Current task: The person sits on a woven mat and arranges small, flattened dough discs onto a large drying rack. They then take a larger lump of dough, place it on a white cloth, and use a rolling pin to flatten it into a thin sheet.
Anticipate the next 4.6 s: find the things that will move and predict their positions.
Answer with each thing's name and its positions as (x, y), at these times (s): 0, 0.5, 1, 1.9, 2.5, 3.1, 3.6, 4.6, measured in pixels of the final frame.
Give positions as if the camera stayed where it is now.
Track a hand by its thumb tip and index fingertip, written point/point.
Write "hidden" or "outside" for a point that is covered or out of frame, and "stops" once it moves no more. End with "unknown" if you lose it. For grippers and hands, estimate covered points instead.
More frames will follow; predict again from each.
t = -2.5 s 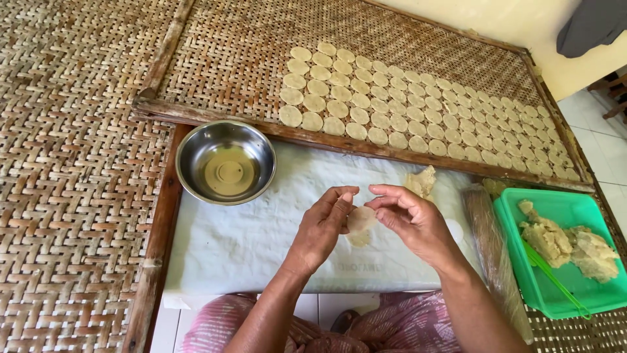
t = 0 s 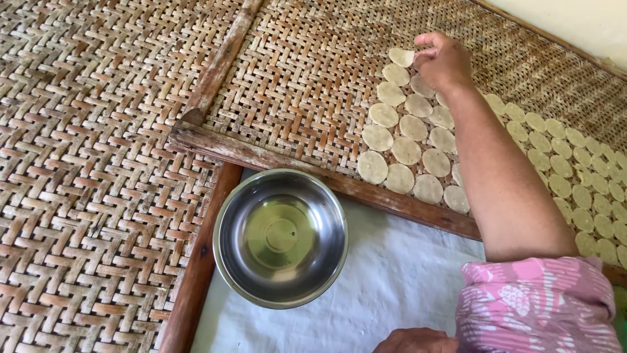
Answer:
thin round dough disc: (402, 57) (402, 55) (414, 56) (402, 51) (393, 47) stops
right hand: (419, 62)/(417, 43) (417, 58)/(419, 44) (442, 64)/(433, 57) outside outside outside outside outside

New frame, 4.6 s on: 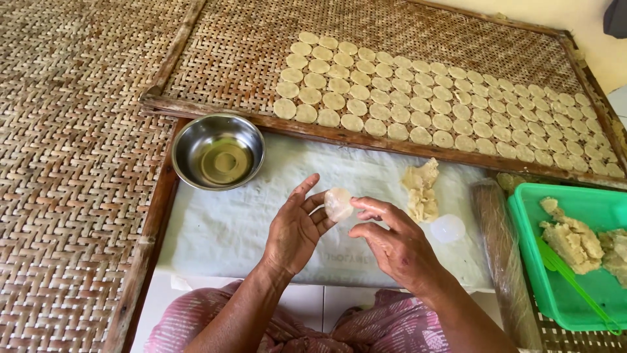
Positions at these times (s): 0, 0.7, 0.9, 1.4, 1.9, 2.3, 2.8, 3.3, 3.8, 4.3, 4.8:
thin round dough disc: (338, 204) (342, 216) (341, 218) (339, 221) (358, 198) (287, 112) (258, 101) (262, 106) (260, 107) (267, 102) (267, 102)
left hand: (296, 190)/(317, 176) (325, 198)/(335, 178) (324, 197)/(335, 179) (328, 202)/(338, 184) (332, 205)/(332, 180) (356, 213)/(354, 181) (323, 188)/(326, 164) (325, 192)/(332, 171) (323, 191)/(333, 176) (309, 181)/(322, 168) (333, 173)/(325, 172)
right hand: (363, 238)/(354, 234) (358, 212)/(354, 193) (354, 214)/(350, 197) (356, 219)/(349, 198) (366, 195)/(360, 181) (301, 106)/(296, 99) (274, 97)/(271, 86) (282, 104)/(272, 96) (283, 104)/(268, 99) (320, 105)/(304, 95) (447, 168)/(444, 161)

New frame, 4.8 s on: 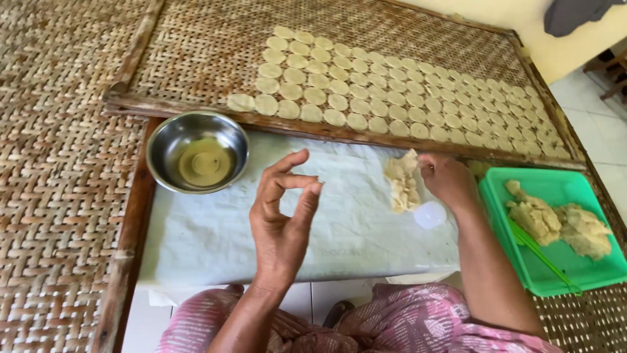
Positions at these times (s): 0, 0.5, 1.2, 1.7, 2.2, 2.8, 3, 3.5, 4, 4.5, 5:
lump of pale dough: (403, 180) (399, 185) (392, 194) (392, 192) (380, 187) (348, 200) (333, 215) (341, 217) stops
small white plastic cutter cup: (429, 215) (429, 215) (425, 215) (430, 174) stops
plastic-wrapped wooden rolling pin: (507, 220) (507, 220) (507, 220) (507, 220) (507, 220) (507, 220) (507, 220) (483, 233) (484, 228) (376, 223) (366, 205)
left hand: (320, 187)/(311, 186) (329, 186)/(324, 181) (347, 188)/(342, 184) (351, 187)/(347, 181) (349, 188)/(345, 183) (348, 191)/(345, 185) (345, 190)/(343, 184) (343, 186)/(340, 180) (332, 191)/(323, 174) (318, 185)/(307, 157) (308, 186)/(300, 157)
right hand: (421, 167)/(418, 160) (405, 169)/(414, 161) (418, 213)/(414, 194) (404, 183)/(409, 181) (384, 197)/(392, 170) (355, 207)/(353, 174) (340, 227)/(335, 192) (470, 260)/(487, 234) (468, 285)/(504, 241) (367, 233)/(347, 197) (357, 197)/(353, 183)

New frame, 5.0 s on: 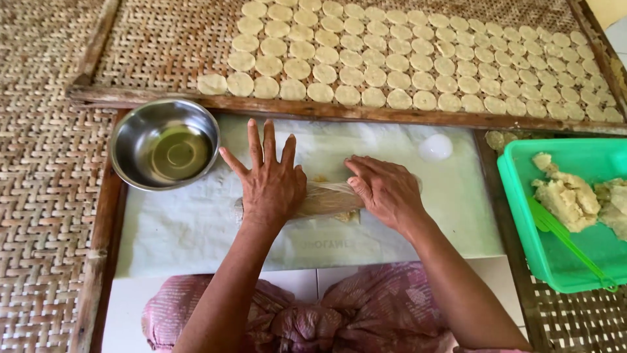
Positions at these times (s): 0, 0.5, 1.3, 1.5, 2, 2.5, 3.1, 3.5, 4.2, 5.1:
lump of pale dough: (333, 199) (339, 212) (332, 191) (343, 205) stops
plastic-wrapped wooden rolling pin: (328, 198) (340, 228) (344, 228) (341, 209) (344, 216) (347, 230) (343, 227) (345, 227) (352, 222) (359, 213)
small scrap of dough: hidden hidden hidden hidden hidden (346, 228) (345, 228) (346, 232) (343, 236) (461, 193)
left hand: (297, 170)/(289, 139) (313, 188)/(307, 155) (325, 221)/(308, 185) (321, 171)/(304, 136) (326, 182)/(313, 156) (324, 180)/(311, 161) (324, 179)/(312, 163) (323, 179)/(311, 164) (322, 177)/(311, 163) (319, 176)/(308, 161)
right hand: (349, 182)/(349, 165) (364, 194)/(362, 174) (376, 233)/(384, 196) (367, 179)/(366, 159) (372, 224)/(361, 208) (381, 246)/(354, 231) (373, 246)/(355, 231) (371, 246)/(355, 235) (344, 251)/(350, 236) (484, 198)/(479, 191)

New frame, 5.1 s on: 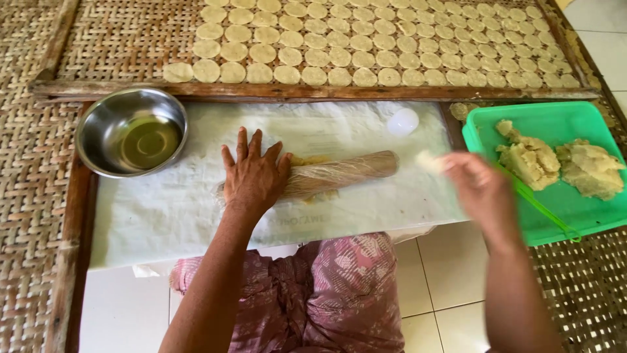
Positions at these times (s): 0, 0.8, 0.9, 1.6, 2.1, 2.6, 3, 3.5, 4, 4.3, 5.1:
lump of pale dough: (312, 178) (312, 178) (312, 178) (309, 191) (307, 186) (307, 180) (305, 197) (312, 200) (311, 194) (311, 201) (312, 191)
plastic-wrapped wooden rolling pin: (309, 178) (308, 176) (314, 176) (307, 171) (303, 173) (305, 193) (311, 229) (281, 180) (293, 186) (293, 180) (312, 203)
left hand: (288, 156)/(278, 143) (293, 158)/(284, 139) (298, 162)/(286, 140) (269, 149)/(265, 126) (274, 158)/(266, 132) (281, 191)/(262, 162) (302, 249)/(271, 206) (281, 206)/(251, 167) (295, 221)/(271, 178) (278, 181)/(254, 145) (306, 230)/(280, 192)
right hand: (451, 165)/(447, 159) (417, 150)/(418, 113) (354, 194)/(338, 150) (321, 145)/(320, 137) (319, 136)/(311, 114) (334, 164)/(324, 137) (348, 203)/(342, 177) (308, 133)/(297, 128) (332, 155)/(325, 133) (317, 143)/(315, 145) (347, 180)/(344, 155)

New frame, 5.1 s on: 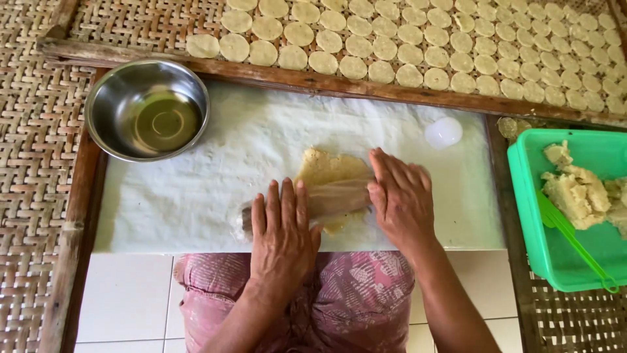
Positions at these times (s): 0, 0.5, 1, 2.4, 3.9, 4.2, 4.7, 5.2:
lump of pale dough: (331, 186) (336, 200) (331, 198) (330, 205) (325, 195) (335, 207) (333, 197) (335, 195)
plastic-wrapped wooden rolling pin: (330, 201) (340, 183) (330, 174) (324, 175) (338, 239) (342, 191) (336, 180) (330, 191)
left hand: (319, 227)/(297, 184) (316, 168)/(302, 126) (306, 146)/(297, 111) (301, 142)/(285, 100) (310, 269)/(297, 223) (316, 163)/(304, 122) (308, 152)/(293, 113) (299, 170)/(277, 137)
right hand: (373, 182)/(373, 152) (377, 160)/(375, 136) (368, 152)/(360, 126) (359, 133)/(352, 123) (389, 241)/(393, 204) (387, 170)/(387, 145) (378, 156)/(370, 130) (376, 165)/(368, 143)

